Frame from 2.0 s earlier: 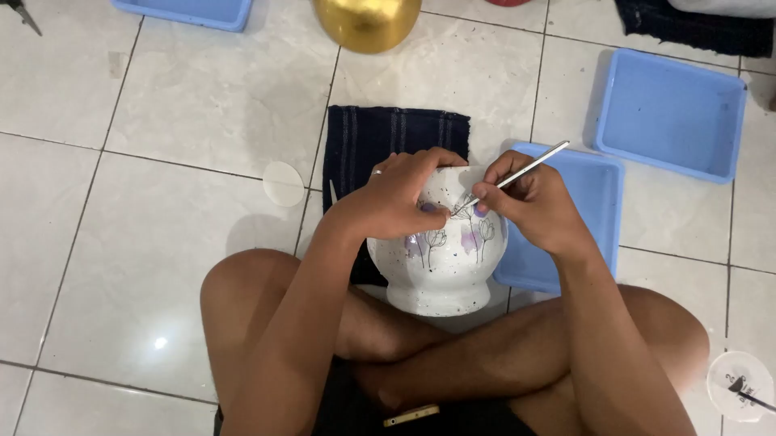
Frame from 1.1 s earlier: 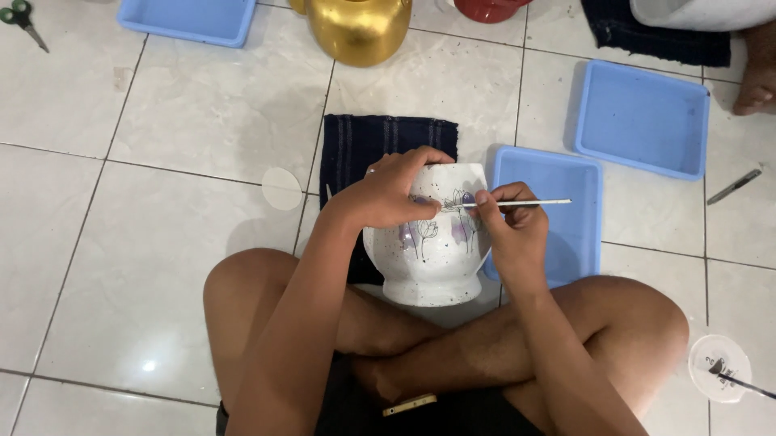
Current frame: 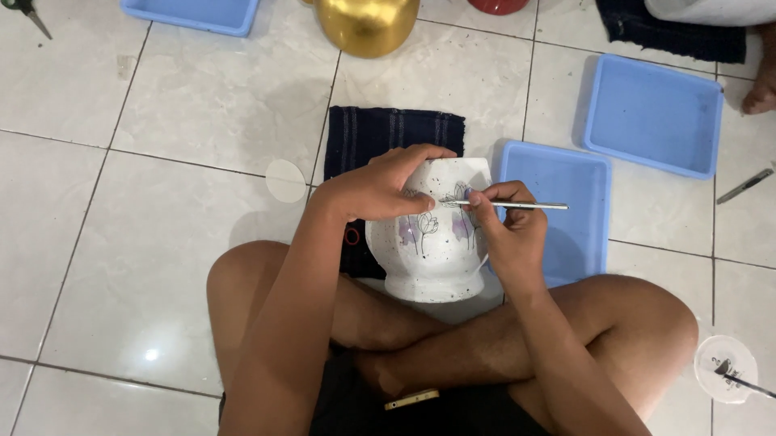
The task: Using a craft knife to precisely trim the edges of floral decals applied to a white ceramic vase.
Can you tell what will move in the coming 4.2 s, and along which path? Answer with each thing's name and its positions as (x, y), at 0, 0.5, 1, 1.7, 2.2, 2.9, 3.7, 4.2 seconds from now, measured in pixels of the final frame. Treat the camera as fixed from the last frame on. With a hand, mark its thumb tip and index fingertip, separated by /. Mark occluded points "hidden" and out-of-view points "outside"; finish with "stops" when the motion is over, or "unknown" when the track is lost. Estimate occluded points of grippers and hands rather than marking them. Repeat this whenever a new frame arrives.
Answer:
silver craft knife: (504, 203) (510, 205) (520, 204) (511, 207) (518, 202) (524, 184) (501, 234) (484, 237)
left hand: (434, 209)/(449, 156) (432, 203)/(450, 155) (442, 210)/(447, 155) (430, 205)/(448, 156) (443, 207)/(450, 154) (432, 192)/(444, 160) (462, 184)/(462, 157) (474, 183)/(467, 162)
right hand: (471, 196)/(479, 202) (480, 195)/(486, 201) (491, 188)/(495, 201) (480, 198)/(491, 205) (491, 187)/(498, 196) (499, 171)/(505, 184) (492, 204)/(491, 198) (477, 207)/(479, 206)

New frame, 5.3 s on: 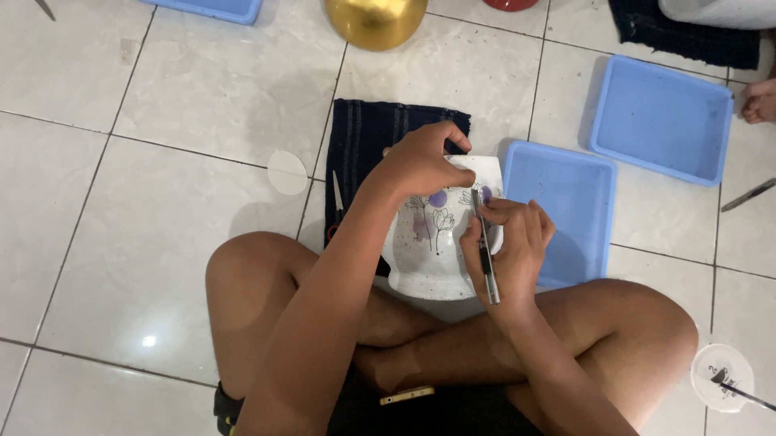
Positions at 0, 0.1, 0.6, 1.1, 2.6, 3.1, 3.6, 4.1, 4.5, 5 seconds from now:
silver craft knife: (485, 246) (484, 247) (482, 251) (507, 216) (527, 193) (527, 200) (526, 210) (528, 217) (531, 219) (524, 216)
left hand: (482, 181)/(468, 153) (478, 182)/(463, 152) (465, 184)/(454, 154) (431, 170)/(441, 158) (452, 189)/(462, 158) (454, 191)/(463, 156) (452, 191)/(460, 154) (450, 194)/(460, 155) (451, 194)/(459, 156) (455, 198)/(460, 162)
right hand: (475, 219)/(482, 217) (472, 221)/(478, 219) (466, 225)/(471, 221) (474, 207)/(479, 199) (495, 185)/(497, 192) (494, 190)/(498, 200) (502, 193)/(502, 203) (502, 197)/(506, 207) (504, 199)/(509, 208) (499, 197)/(502, 205)

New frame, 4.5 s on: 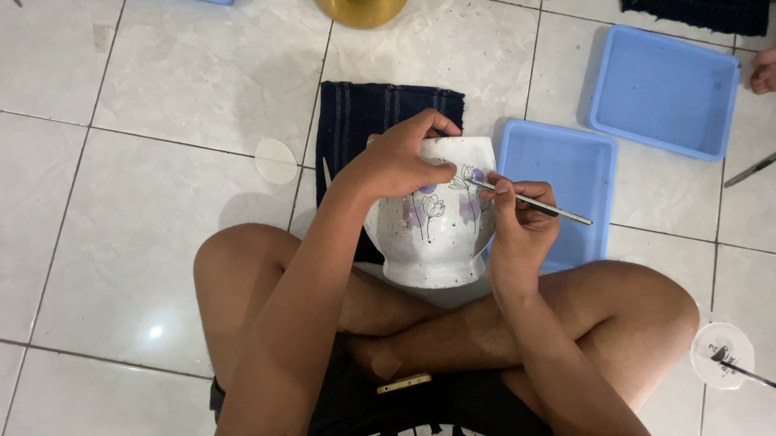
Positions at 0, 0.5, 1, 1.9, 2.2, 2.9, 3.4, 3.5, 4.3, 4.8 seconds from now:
white floral ceramic vase: (432, 213) (430, 213) (424, 215) (423, 218) (425, 220) (411, 238) (411, 238) (411, 238) (425, 223) (428, 204)
silver craft knife: (527, 201) (520, 197) (509, 190) (514, 180) (532, 178) (583, 137) (559, 141) (562, 138) (580, 154) (595, 179)
left hand: (444, 178)/(451, 137) (447, 182)/(453, 143) (428, 173)/(442, 139) (438, 157)/(443, 135) (434, 137)/(438, 129) outside outside outside (489, 152)/(466, 150) (458, 197)/(445, 166)
right hand: (499, 180)/(504, 190) (494, 179)/(497, 186) (474, 174)/(474, 179) (489, 166)/(484, 175) (517, 162)/(509, 172) (576, 123)/(562, 137) (551, 124)/(528, 136) (555, 121)/(527, 136) (569, 143)/(560, 134) (599, 165)/(576, 157)

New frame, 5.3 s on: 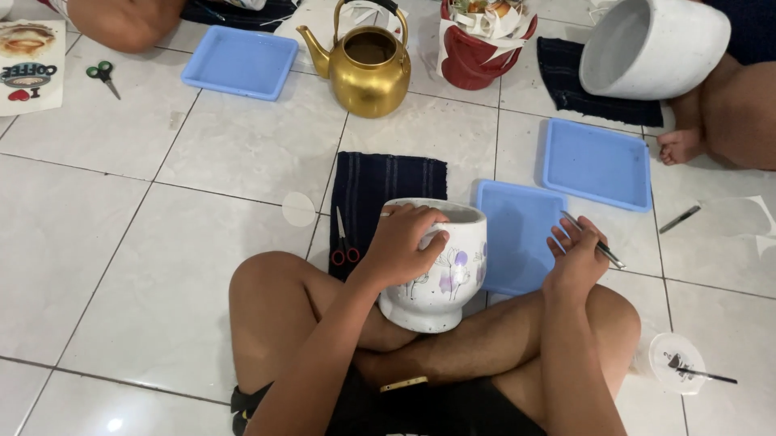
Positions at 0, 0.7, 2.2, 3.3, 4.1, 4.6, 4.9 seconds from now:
white floral ceramic vase: (430, 265) (420, 266) (416, 276) stops
silver craft knife: (593, 240) (476, 216) (464, 222) (491, 189) (479, 191) stops
left hand: (445, 237)/(445, 224) (428, 196)/(427, 188) (423, 197)/(422, 190) (428, 198)/(427, 189) stops
right hand: (589, 231)/(583, 222) (461, 212)/(461, 200) (446, 214)/(444, 207) (470, 186)/(477, 190) (457, 192)/(467, 197) stops

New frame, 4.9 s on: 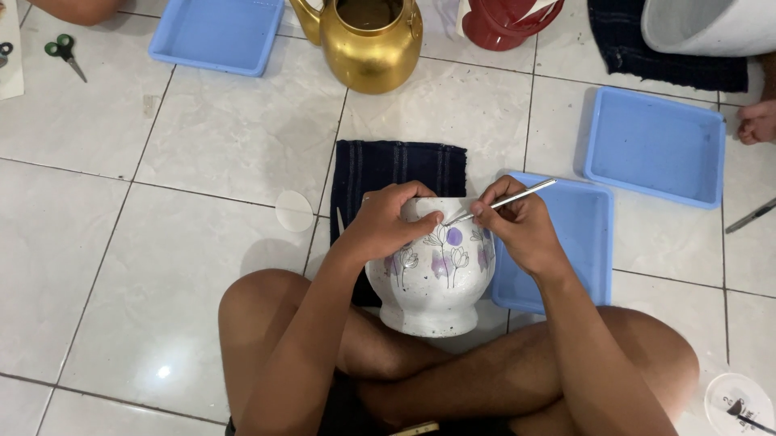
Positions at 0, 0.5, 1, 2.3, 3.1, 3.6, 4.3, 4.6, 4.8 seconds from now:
silver craft knife: (500, 203) (500, 201) (497, 225) (461, 279) (518, 239) (492, 199) (488, 201) (492, 202) (494, 205)
left hand: (440, 219)/(439, 204) (438, 217)/(438, 204) (430, 218)/(429, 204) (430, 227)/(425, 207) (424, 229)/(422, 213) stops
right hand: (473, 206)/(483, 207) (474, 201)/(485, 205) (461, 222)/(481, 225) (446, 246)/(450, 250) (484, 219)/(486, 218) (456, 208)/(464, 209) stops

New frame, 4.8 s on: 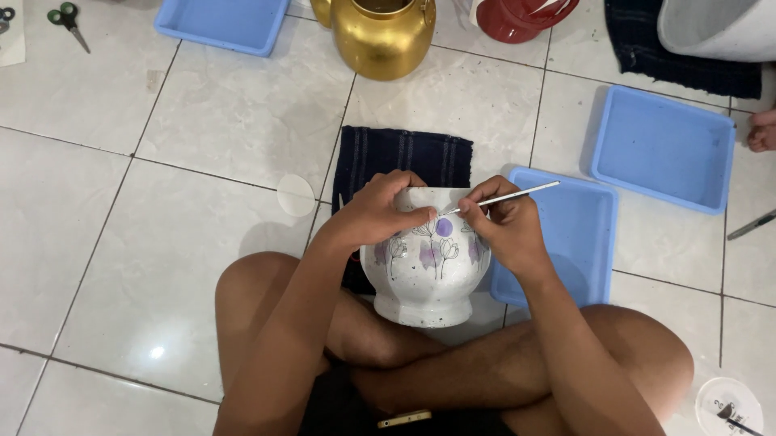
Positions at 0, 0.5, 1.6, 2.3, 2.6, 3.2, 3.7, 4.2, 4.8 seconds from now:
silver craft knife: (501, 199) (500, 200) (484, 253) (461, 275) (468, 273) (508, 200) (502, 200) stops
right hand: (460, 202)/(468, 206) (461, 202)/(468, 206) (454, 229)/(464, 232) (446, 240)/(449, 249) (445, 243)/(449, 245) (469, 206)/(475, 209) stops

